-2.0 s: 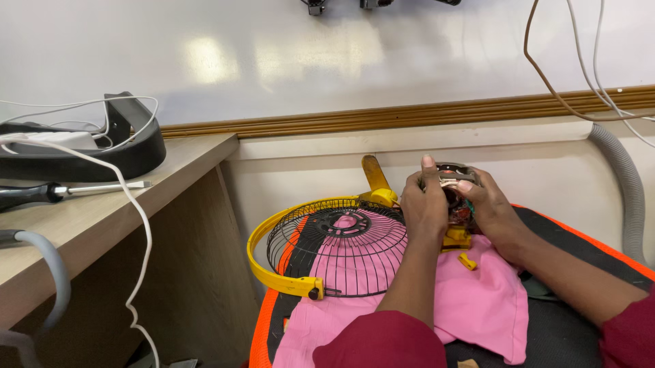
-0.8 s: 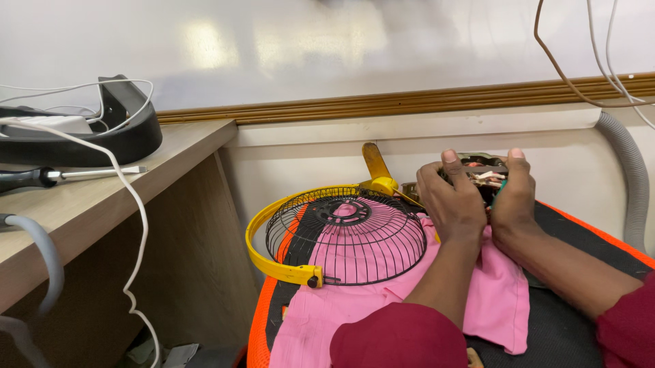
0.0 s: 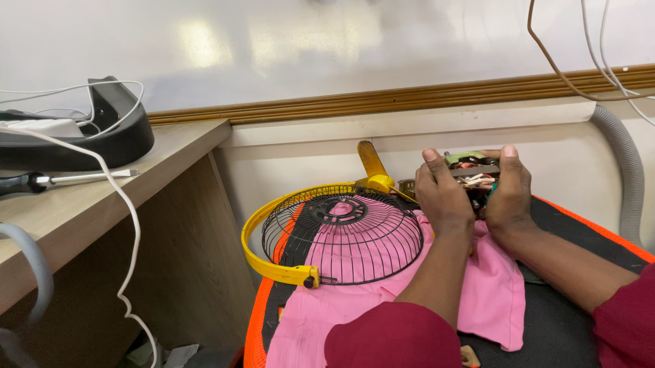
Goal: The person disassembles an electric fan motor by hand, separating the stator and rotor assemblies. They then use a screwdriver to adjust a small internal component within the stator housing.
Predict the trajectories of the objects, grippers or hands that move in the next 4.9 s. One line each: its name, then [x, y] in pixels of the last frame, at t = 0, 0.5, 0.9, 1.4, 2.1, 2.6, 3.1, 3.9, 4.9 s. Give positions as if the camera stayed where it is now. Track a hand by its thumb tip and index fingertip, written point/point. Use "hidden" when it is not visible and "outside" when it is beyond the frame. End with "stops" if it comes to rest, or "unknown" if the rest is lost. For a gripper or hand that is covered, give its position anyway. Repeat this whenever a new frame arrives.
motor stator with copper windings: [474, 181] [465, 180] [470, 176] [471, 175] [496, 165] [438, 177] [442, 187] [448, 177] [462, 176]
rotor and shaft with metal end housing: [468, 159] [457, 160] [460, 157] [461, 159] [487, 154] [450, 158] [455, 171] [464, 162] [476, 160]
left hand: [427, 149]/[449, 165] [410, 152]/[439, 163] [421, 149]/[443, 168] [428, 150]/[442, 172] [498, 147]/[451, 154] [395, 167]/[410, 164] [391, 155]/[430, 163] [400, 143]/[458, 148] [456, 145]/[427, 155]
right hand: [513, 149]/[480, 158] [497, 147]/[468, 159] [504, 144]/[468, 157] [497, 146]/[467, 159] [535, 141]/[520, 149] [466, 153]/[464, 148] [456, 154]/[435, 166] [469, 146]/[450, 158] [481, 147]/[467, 160]

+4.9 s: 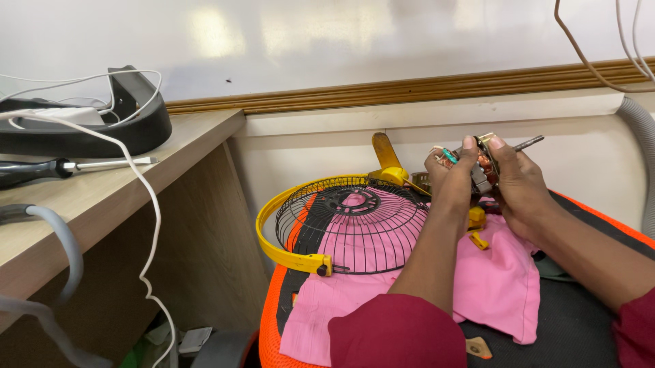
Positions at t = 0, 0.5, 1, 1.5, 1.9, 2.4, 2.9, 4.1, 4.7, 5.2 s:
motor stator with copper windings: [476, 172] [471, 174] [476, 179] [469, 178] [468, 177] [471, 175] [472, 175] [458, 171] [448, 168] [449, 169]
rotor and shaft with metal end housing: [491, 155] [485, 152] [493, 158] [484, 156] [481, 154] [484, 155] [483, 155] [479, 162] [466, 157] [465, 158]
left hand: [471, 140]/[440, 150] [471, 141]/[443, 146] [477, 147]/[451, 151] [466, 144]/[446, 153] [461, 147]/[435, 152] [469, 147]/[442, 148] [472, 147]/[446, 147] [440, 140]/[430, 155] [424, 138]/[423, 153] [427, 141]/[430, 156]
right hand: [497, 143]/[482, 155] [489, 139]/[474, 144] [497, 141]/[477, 158] [487, 144]/[473, 157] [485, 147]/[473, 160] [491, 149]/[473, 156] [491, 145]/[467, 162] [487, 149]/[461, 154] [478, 161]/[457, 156] [475, 163]/[461, 150]

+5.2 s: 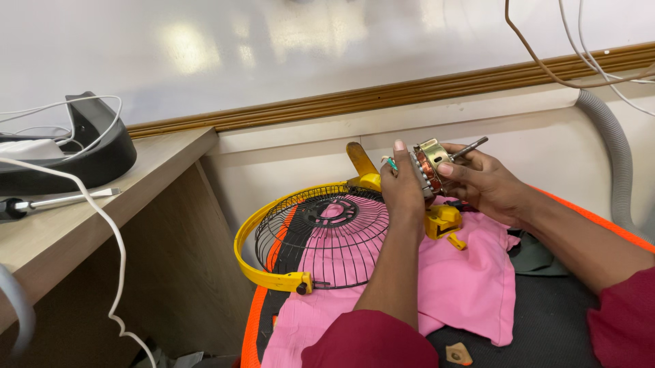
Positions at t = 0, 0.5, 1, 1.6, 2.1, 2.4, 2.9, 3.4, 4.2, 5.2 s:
motor stator with copper windings: [422, 172] [420, 175] [423, 172] [432, 159] [435, 164] [435, 166] [434, 169] [434, 172] [461, 169] [465, 164]
rotor and shaft with metal end housing: [436, 159] [433, 162] [445, 161] [459, 149] [453, 178] [450, 183] hidden hidden [443, 154] [439, 153]
left hand: [397, 146]/[403, 159] [396, 148]/[413, 160] [391, 148]/[427, 147] [407, 154]/[406, 140] [401, 146]/[410, 158] [408, 143]/[408, 153] [411, 137]/[403, 150] [387, 141]/[413, 158] [411, 142]/[429, 153] [414, 142]/[449, 157]
right hand: [444, 165]/[432, 152] [439, 167]/[429, 161] [448, 150]/[434, 169] [437, 160]/[433, 156] [449, 143]/[424, 166] [442, 152]/[439, 166] [450, 145]/[428, 167] [453, 144]/[425, 159] [493, 135]/[450, 160] [503, 131]/[448, 146]

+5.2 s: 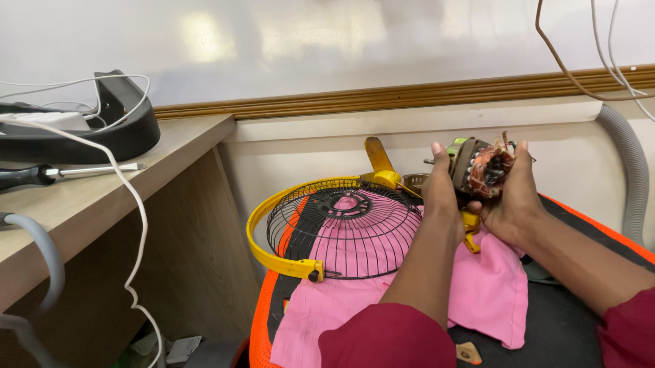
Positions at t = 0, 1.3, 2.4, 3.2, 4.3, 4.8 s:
motor stator with copper windings: [484, 170] [452, 183] [456, 171] [467, 172] [454, 176] [460, 176]
rotor and shaft with metal end housing: [458, 156] [428, 172] [432, 166] [440, 168] [429, 172] [434, 172]
left hand: [435, 144]/[469, 161] [405, 173]/[440, 158] [431, 152]/[429, 169] [441, 155]/[434, 170] [418, 157]/[436, 167] [433, 155]/[445, 171]
right hand: [526, 139]/[468, 151] [466, 141]/[478, 171] [457, 172]/[462, 160] [477, 167]/[466, 163] [460, 184]/[467, 160] [464, 185]/[468, 162]

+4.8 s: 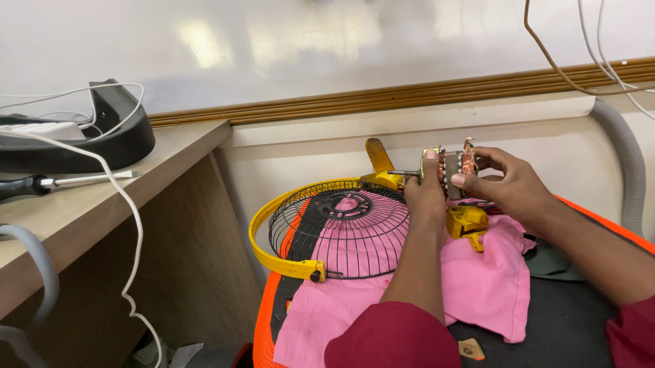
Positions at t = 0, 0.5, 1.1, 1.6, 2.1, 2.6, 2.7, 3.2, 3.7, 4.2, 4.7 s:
motor stator with copper windings: [456, 172] [456, 168] [496, 161] [494, 168] [516, 158] [519, 163] [515, 163] [512, 161] [495, 183] [494, 188] [495, 205]
rotor and shaft with metal end housing: [431, 169] [423, 169] [431, 169] [446, 170] [452, 169] [442, 166] [442, 167] [452, 161] [458, 156] [414, 156] [416, 159]
left hand: [429, 152]/[442, 167] [399, 156]/[424, 158] [386, 162]/[429, 153] [399, 158]/[446, 155] [394, 159]/[447, 149] [448, 147]/[443, 152] [437, 150]/[434, 161] [462, 152]/[445, 148] [466, 174]/[455, 139] [402, 142]/[394, 152] [404, 144]/[401, 152]
right hand: [461, 180]/[464, 157] [471, 177]/[472, 137] [520, 148]/[479, 153] [519, 136]/[477, 152] [551, 136]/[503, 147] [551, 144]/[499, 149] [548, 141]/[493, 150] [545, 137]/[498, 149] [473, 172]/[486, 166] [476, 181]/[498, 174] [510, 195]/[484, 193]

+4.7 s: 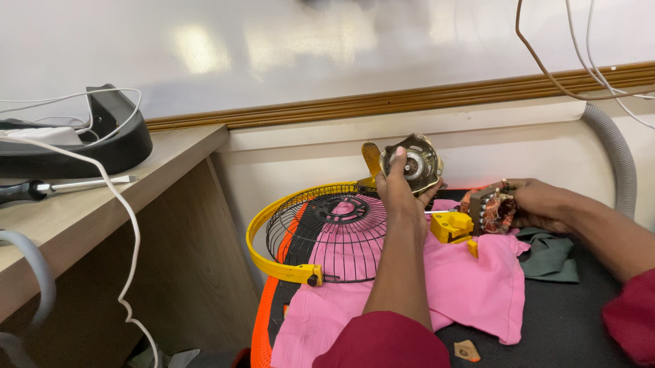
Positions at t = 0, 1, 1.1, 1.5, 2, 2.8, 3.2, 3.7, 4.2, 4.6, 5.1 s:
rotor and shaft with metal end housing: [411, 164] [406, 164] [401, 164] [404, 165] [375, 170] [413, 159] [418, 157] [424, 180] [379, 169] [374, 168] [384, 165]
red and black screwdriver: [457, 210] [487, 170] [497, 160] [473, 139] [492, 110] [441, 147] [455, 140] [456, 141] [439, 145] [440, 146] [442, 136]
left hand: [400, 149]/[397, 157] [393, 147]/[396, 154] [380, 148]/[394, 152] [391, 150]/[398, 157] [381, 154]/[396, 164] [440, 168]/[416, 165] [433, 157]/[410, 152] [423, 155]/[416, 169] [365, 151]/[374, 167] [375, 152]/[377, 176] [392, 152]/[378, 162]
right hand: [504, 199]/[479, 197] [512, 163]/[543, 138] [526, 148]/[557, 129] [536, 145]/[516, 150] [513, 132]/[521, 123] [452, 140]/[444, 143] [448, 160]/[459, 145] [450, 174]/[458, 154] [436, 167]/[439, 148] [440, 167]/[441, 158] [445, 163]/[447, 141]

